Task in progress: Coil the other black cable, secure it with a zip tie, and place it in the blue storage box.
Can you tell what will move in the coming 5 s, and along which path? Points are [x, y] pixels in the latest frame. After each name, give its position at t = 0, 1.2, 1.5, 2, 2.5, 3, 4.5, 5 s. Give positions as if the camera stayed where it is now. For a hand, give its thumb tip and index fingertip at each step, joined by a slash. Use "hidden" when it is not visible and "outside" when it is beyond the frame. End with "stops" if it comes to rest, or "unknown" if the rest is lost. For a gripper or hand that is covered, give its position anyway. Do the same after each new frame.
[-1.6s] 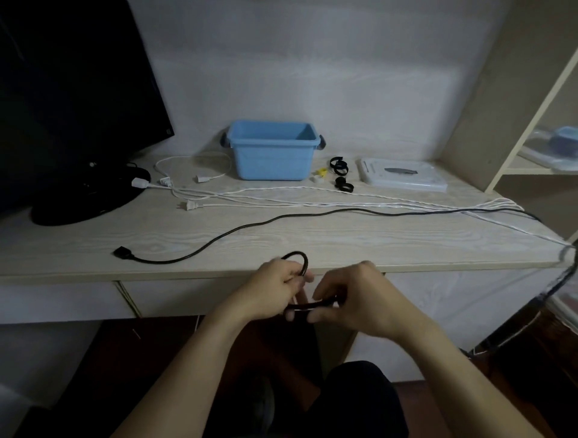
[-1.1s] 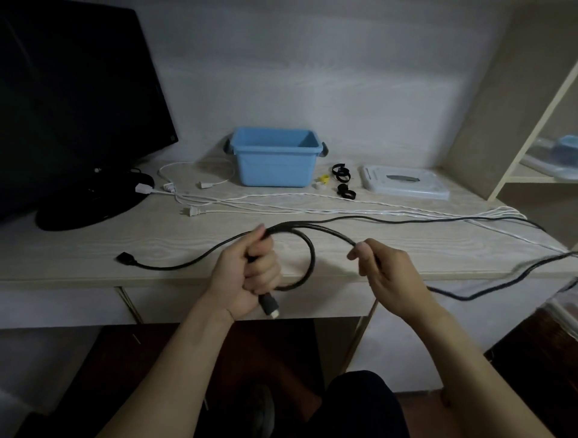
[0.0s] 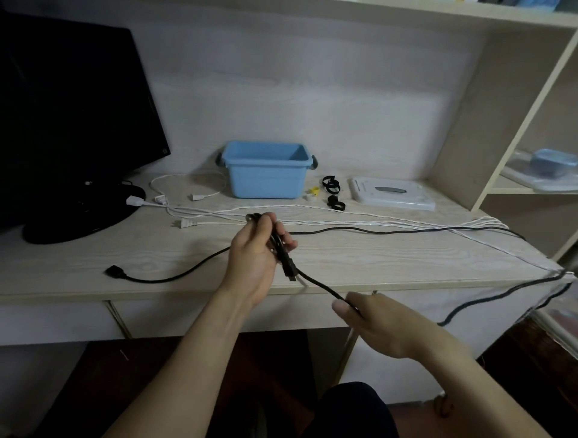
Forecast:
thick black HDMI cable: [278, 246] [328, 270] [332, 272] [353, 243] [400, 263] [418, 271] [205, 242] [255, 254]
left hand: [269, 217]/[280, 219] [341, 263]/[346, 277] [333, 239]/[322, 267] [349, 213]/[350, 235] [417, 233]/[416, 256] [409, 235]/[401, 256] [173, 217]/[168, 229] [276, 253]/[276, 250]
right hand: [334, 301]/[356, 324] [353, 262]/[357, 273] [369, 246]/[390, 264] [565, 289]/[561, 293] outside [511, 329]/[540, 368] [296, 288]/[297, 317] [255, 333]/[282, 353]

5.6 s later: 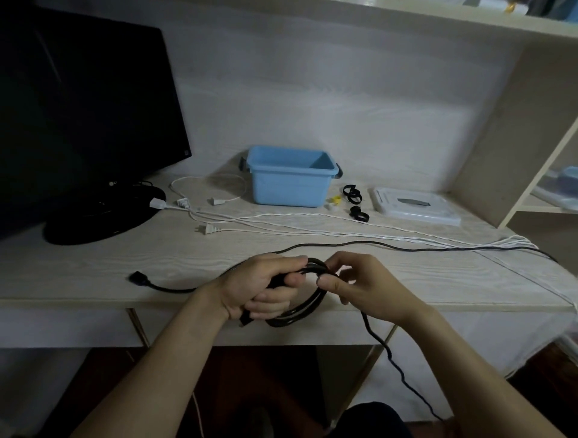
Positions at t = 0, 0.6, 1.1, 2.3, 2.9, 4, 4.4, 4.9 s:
thick black HDMI cable: [298, 291] [338, 321] [394, 378] outside outside outside outside outside
left hand: [308, 256]/[292, 281] [362, 321]/[345, 339] [422, 389]/[406, 405] [278, 392]/[247, 434] [194, 391]/[203, 406] outside outside outside
right hand: [317, 279]/[319, 275] [421, 332]/[459, 361] outside [402, 355]/[392, 356] outside outside outside [308, 430]/outside

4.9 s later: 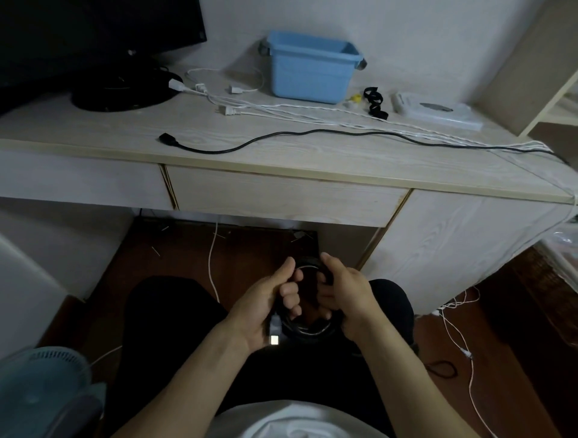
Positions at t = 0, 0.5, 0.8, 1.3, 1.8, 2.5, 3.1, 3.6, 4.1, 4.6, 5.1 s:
thick black HDMI cable: [305, 300] [258, 261] [241, 261] [256, 277] [289, 313] [299, 289] [270, 264] [232, 260] [293, 315] [288, 297] [295, 285]
left hand: [292, 259]/[301, 277] [224, 230]/[226, 251] [204, 238]/[224, 249] [278, 259]/[285, 262] [301, 273]/[301, 330] [277, 247]/[287, 263] [232, 228]/[241, 256] [212, 223]/[224, 233] [307, 271]/[296, 321] [279, 263]/[292, 279] [266, 242]/[269, 265]
right hand: [319, 252]/[319, 281] [355, 258]/[364, 270] [331, 273]/[347, 291] [287, 326]/[297, 332] [297, 308]/[318, 266] [317, 251]/[312, 271] [338, 276]/[347, 286] [288, 320]/[300, 330] [288, 315]/[309, 292] [304, 257]/[305, 280] [328, 239]/[297, 257]

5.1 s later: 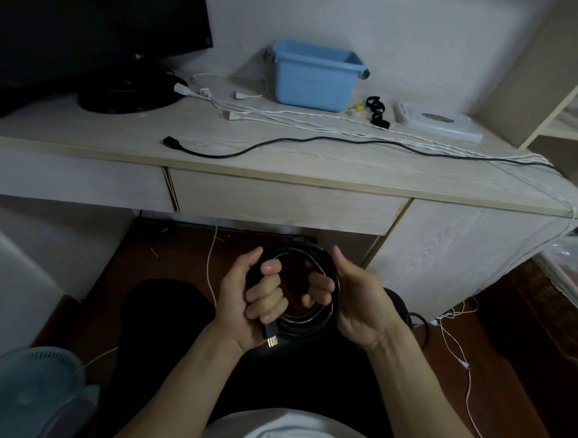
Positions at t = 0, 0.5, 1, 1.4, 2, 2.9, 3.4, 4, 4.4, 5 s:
thick black HDMI cable: [294, 291] [220, 247] [239, 263] [267, 288] [282, 304] [236, 277] [265, 291] [275, 299] [262, 266] [241, 271]
left hand: [266, 248]/[268, 270] [176, 224]/[184, 237] [231, 221]/[242, 232] [298, 279]/[300, 282] [277, 275]/[272, 306] [211, 234]/[211, 256] [276, 264]/[259, 285] [265, 264]/[266, 288] [230, 233]/[228, 254] [239, 236]/[245, 258]
right hand: [328, 245]/[296, 263] [305, 267]/[308, 277] [253, 330]/[271, 342] [264, 337]/[297, 319] [305, 287]/[317, 282] [386, 264]/[379, 267] [289, 294]/[293, 245] [314, 256]/[300, 256] [314, 264]/[315, 272] [280, 319]/[268, 315]

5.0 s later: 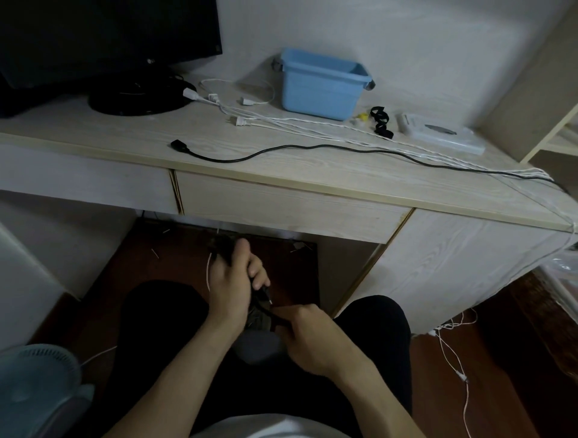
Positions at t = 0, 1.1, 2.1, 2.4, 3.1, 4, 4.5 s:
thick black HDMI cable: [244, 275] [293, 320] [320, 323] [344, 222] [273, 84] [286, 100] [281, 91]
black strap cable tie: [381, 128] [381, 128] [381, 128] [381, 128] [381, 128] [353, 126] [329, 125]
left hand: [243, 240]/[248, 262] [294, 282]/[290, 302] [304, 298]/[330, 305] [336, 187]/[326, 198] [291, 82]/[282, 107] [310, 108]/[297, 123] [309, 100]/[292, 113]
right hand: [281, 324]/[269, 320] [318, 269]/[296, 278] [324, 267]/[310, 267] [361, 175]/[351, 191] [357, 128]/[355, 124] [359, 100]/[360, 106] [332, 114]/[320, 131]

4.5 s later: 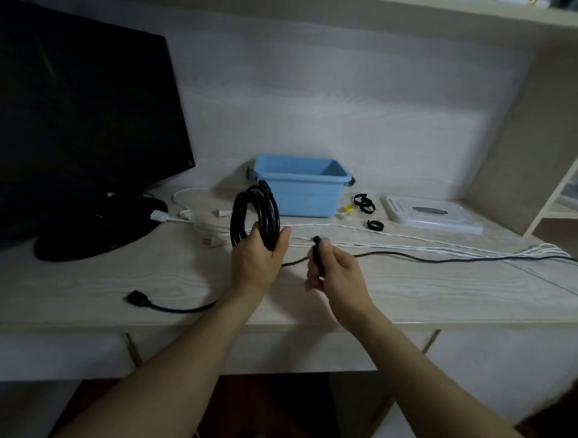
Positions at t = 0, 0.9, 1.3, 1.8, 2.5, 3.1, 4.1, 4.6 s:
thick black HDMI cable: [256, 219] outside outside outside outside outside outside outside
black strap cable tie: [318, 253] outside outside outside outside outside outside outside
left hand: [290, 227]/[272, 237] outside outside outside outside outside outside outside
right hand: [319, 238]/[308, 261] outside outside outside outside outside outside outside

